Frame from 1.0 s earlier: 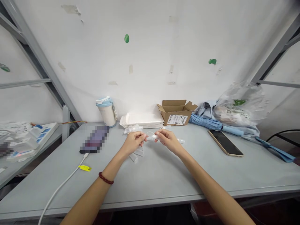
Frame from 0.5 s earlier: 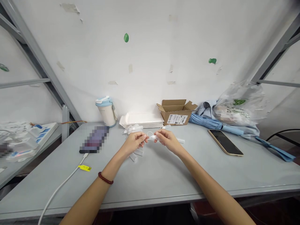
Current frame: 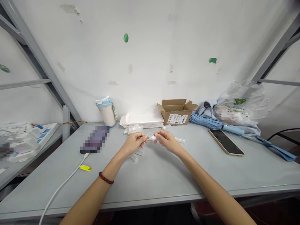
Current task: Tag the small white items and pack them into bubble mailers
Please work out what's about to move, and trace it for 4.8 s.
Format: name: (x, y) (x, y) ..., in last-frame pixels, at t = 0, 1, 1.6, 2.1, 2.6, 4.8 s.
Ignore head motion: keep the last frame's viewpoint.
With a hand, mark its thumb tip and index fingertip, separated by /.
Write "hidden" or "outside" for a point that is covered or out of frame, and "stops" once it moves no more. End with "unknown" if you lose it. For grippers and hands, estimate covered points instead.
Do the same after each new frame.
small white tag with string loop: (152, 137) (152, 142) (153, 139) (153, 141) (152, 142) (137, 128)
left hand: (149, 136)/(147, 142) (150, 142)/(149, 146) (150, 140)/(149, 145) (149, 136)/(149, 142) (151, 143)/(146, 148) (135, 132)/(134, 129)

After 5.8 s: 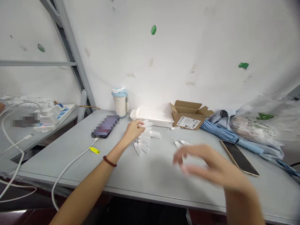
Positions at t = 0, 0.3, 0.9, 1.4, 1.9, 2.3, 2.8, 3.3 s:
small white tag with string loop: (178, 145) (178, 145) (174, 138) (167, 138) stops
left hand: (145, 128)/(144, 125) (146, 128)/(146, 127) (155, 134)/(157, 135) (161, 140)/(161, 134) (161, 140)/(161, 141) (162, 136)/(161, 141) stops

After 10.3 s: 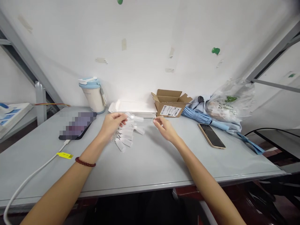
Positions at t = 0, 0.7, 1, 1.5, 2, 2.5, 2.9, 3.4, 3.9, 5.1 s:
small white tag with string loop: (136, 119) (128, 116) hidden hidden hidden hidden hidden hidden hidden hidden
small white tag with string loop: (169, 131) (166, 129) (154, 126) (150, 127) (148, 128) stops
left hand: (129, 116)/(128, 119) (121, 115)/(122, 114) (138, 124)/(139, 123) (140, 125)/(141, 124) (141, 124)/(141, 126) (143, 126)/(145, 128) (143, 127)/(145, 128) (143, 129)/(145, 131) (144, 129)/(145, 133) (145, 127)/(144, 132)
right hand: (155, 121)/(154, 123) (165, 131)/(165, 130) (153, 127)/(152, 130) (150, 127)/(148, 131) (149, 128)/(146, 131) (149, 128)/(146, 131) (149, 128)/(146, 131) (148, 130)/(145, 131) (148, 130)/(146, 133) (149, 128)/(146, 130)

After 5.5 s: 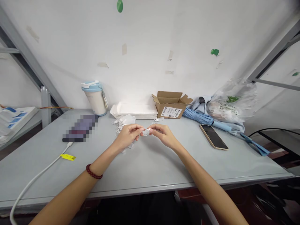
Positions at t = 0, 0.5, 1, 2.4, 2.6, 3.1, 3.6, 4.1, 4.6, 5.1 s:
small white tag with string loop: (147, 131) (147, 131) (147, 134) (146, 135) (146, 135) (145, 131) (130, 125) (130, 127) hidden hidden
small white tag with string loop: (159, 119) (159, 119) (159, 119) (159, 119) (159, 119) (159, 119) (159, 119) (161, 123) (148, 125) (148, 127)
left hand: (145, 128)/(144, 134) (145, 129)/(144, 135) (144, 133)/(145, 137) (145, 133)/(143, 139) (145, 132)/(144, 139) (143, 129)/(141, 132) (124, 122)/(123, 125) (122, 120)/(123, 121) (138, 127)/(139, 124) (141, 127)/(141, 132)
right hand: (149, 130)/(146, 132) (149, 130)/(146, 132) (148, 133)/(145, 135) (147, 135)/(144, 137) (147, 134)/(144, 136) (147, 131)/(145, 131) (158, 125)/(159, 117) (164, 125)/(161, 121) (154, 125)/(151, 125) (153, 125)/(151, 130)

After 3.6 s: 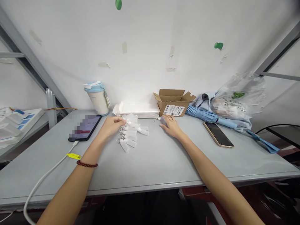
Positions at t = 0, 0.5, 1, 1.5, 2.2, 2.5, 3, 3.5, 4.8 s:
small white tag with string loop: (161, 117) (164, 121) (151, 124) (151, 126) (152, 126) (151, 127) (150, 129) (149, 129) (127, 119)
left hand: (127, 121)/(126, 124) (125, 119)/(126, 120) (140, 126)/(141, 123) (144, 125)/(144, 130) (144, 126)/(144, 131) (145, 127)/(144, 133) (147, 130)/(145, 136) (148, 130)/(146, 137) (121, 118)/(120, 124)
right hand: (161, 124)/(161, 116) (167, 123)/(164, 119) (156, 123)/(153, 124) (156, 123)/(153, 129) (155, 124)/(151, 128) (154, 125)/(151, 129) (154, 127)/(150, 130) (153, 127)/(150, 131) (154, 127)/(151, 126)

